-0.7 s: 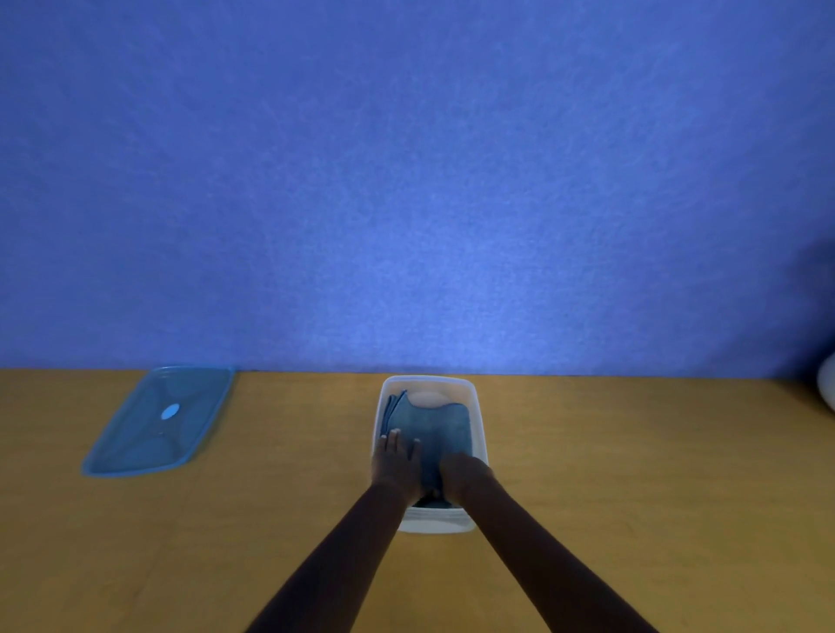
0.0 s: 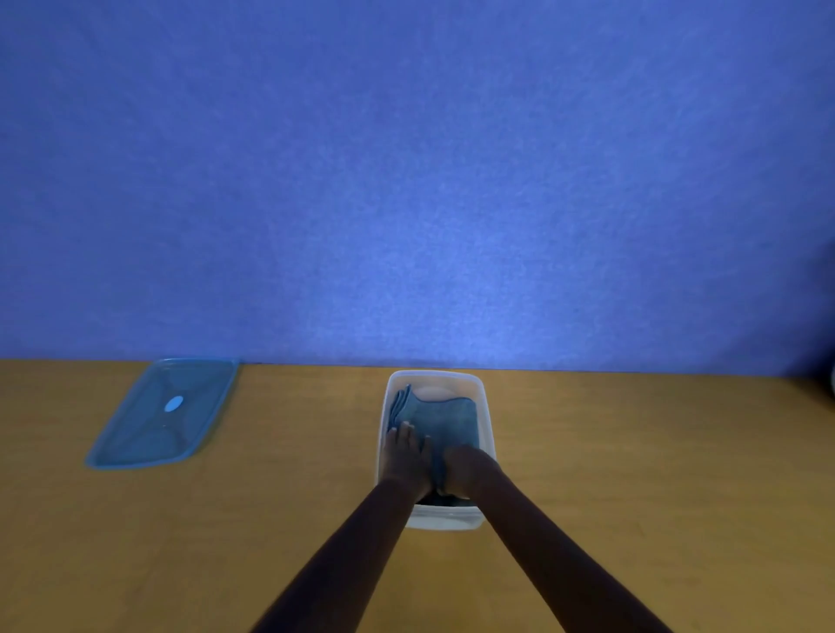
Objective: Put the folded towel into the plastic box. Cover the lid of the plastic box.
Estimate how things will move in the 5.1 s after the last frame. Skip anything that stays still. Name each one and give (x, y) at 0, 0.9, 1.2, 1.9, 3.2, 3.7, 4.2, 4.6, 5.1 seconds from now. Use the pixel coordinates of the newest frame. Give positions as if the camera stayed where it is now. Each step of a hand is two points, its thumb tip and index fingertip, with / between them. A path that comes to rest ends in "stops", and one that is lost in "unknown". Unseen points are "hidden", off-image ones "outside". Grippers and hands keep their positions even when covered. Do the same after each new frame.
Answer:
folded teal towel: (438, 437) (419, 462) (419, 462) (419, 462) (419, 462) hidden hidden hidden hidden
blue plastic lid: (166, 412) (166, 412) (166, 412) (200, 389) (434, 414) (436, 432) stops
clear plastic box: (438, 452) (438, 452) (438, 452) (438, 452) (438, 452) (438, 452) (433, 485) stops
left hand: (435, 472)/(427, 426) (228, 450)/(200, 416) (206, 460)/(181, 431) (199, 410)/(201, 405) (371, 451)/(376, 464) (373, 465)/(376, 480) (375, 470)/(381, 472) stops
right hand: (439, 478)/(445, 464) (277, 488)/(287, 445) (283, 511)/(294, 470) (281, 472)/(296, 447) (485, 429)/(477, 440) (487, 443)/(485, 444) (489, 461)/(482, 480) (490, 453)/(487, 495) (487, 458)/(488, 495)

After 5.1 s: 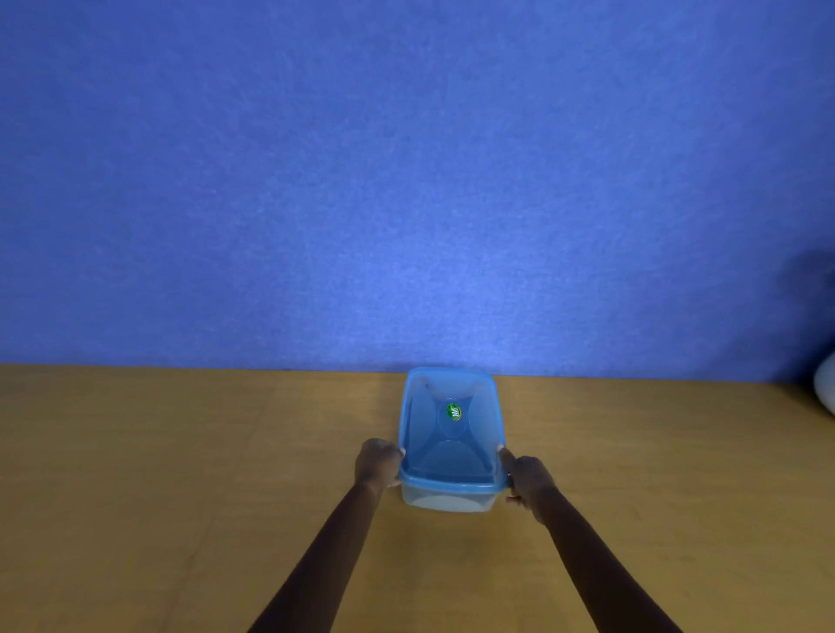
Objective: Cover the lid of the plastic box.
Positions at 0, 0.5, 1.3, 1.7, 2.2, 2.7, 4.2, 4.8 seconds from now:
blue plastic lid: (453, 429) (453, 433) (454, 439) (452, 441) (453, 446) (452, 448) (410, 411) (309, 384)
clear plastic box: (451, 469) (452, 471) (452, 471) (451, 468) (452, 473) (451, 475) (409, 443) (302, 418)
left hand: (400, 456)/(407, 457) (400, 459)/(404, 460) (413, 391)/(406, 402) (416, 371)/(412, 383) (414, 380)/(407, 394) (414, 380)/(413, 388) (369, 414)/(384, 397) (268, 381)/(286, 372)
right hand: (497, 446)/(500, 477) (498, 451)/(502, 475) (488, 388)/(490, 402) (485, 375)/(487, 394) (486, 376)/(488, 386) (484, 383)/(485, 394) (446, 418)/(442, 397) (342, 387)/(340, 377)

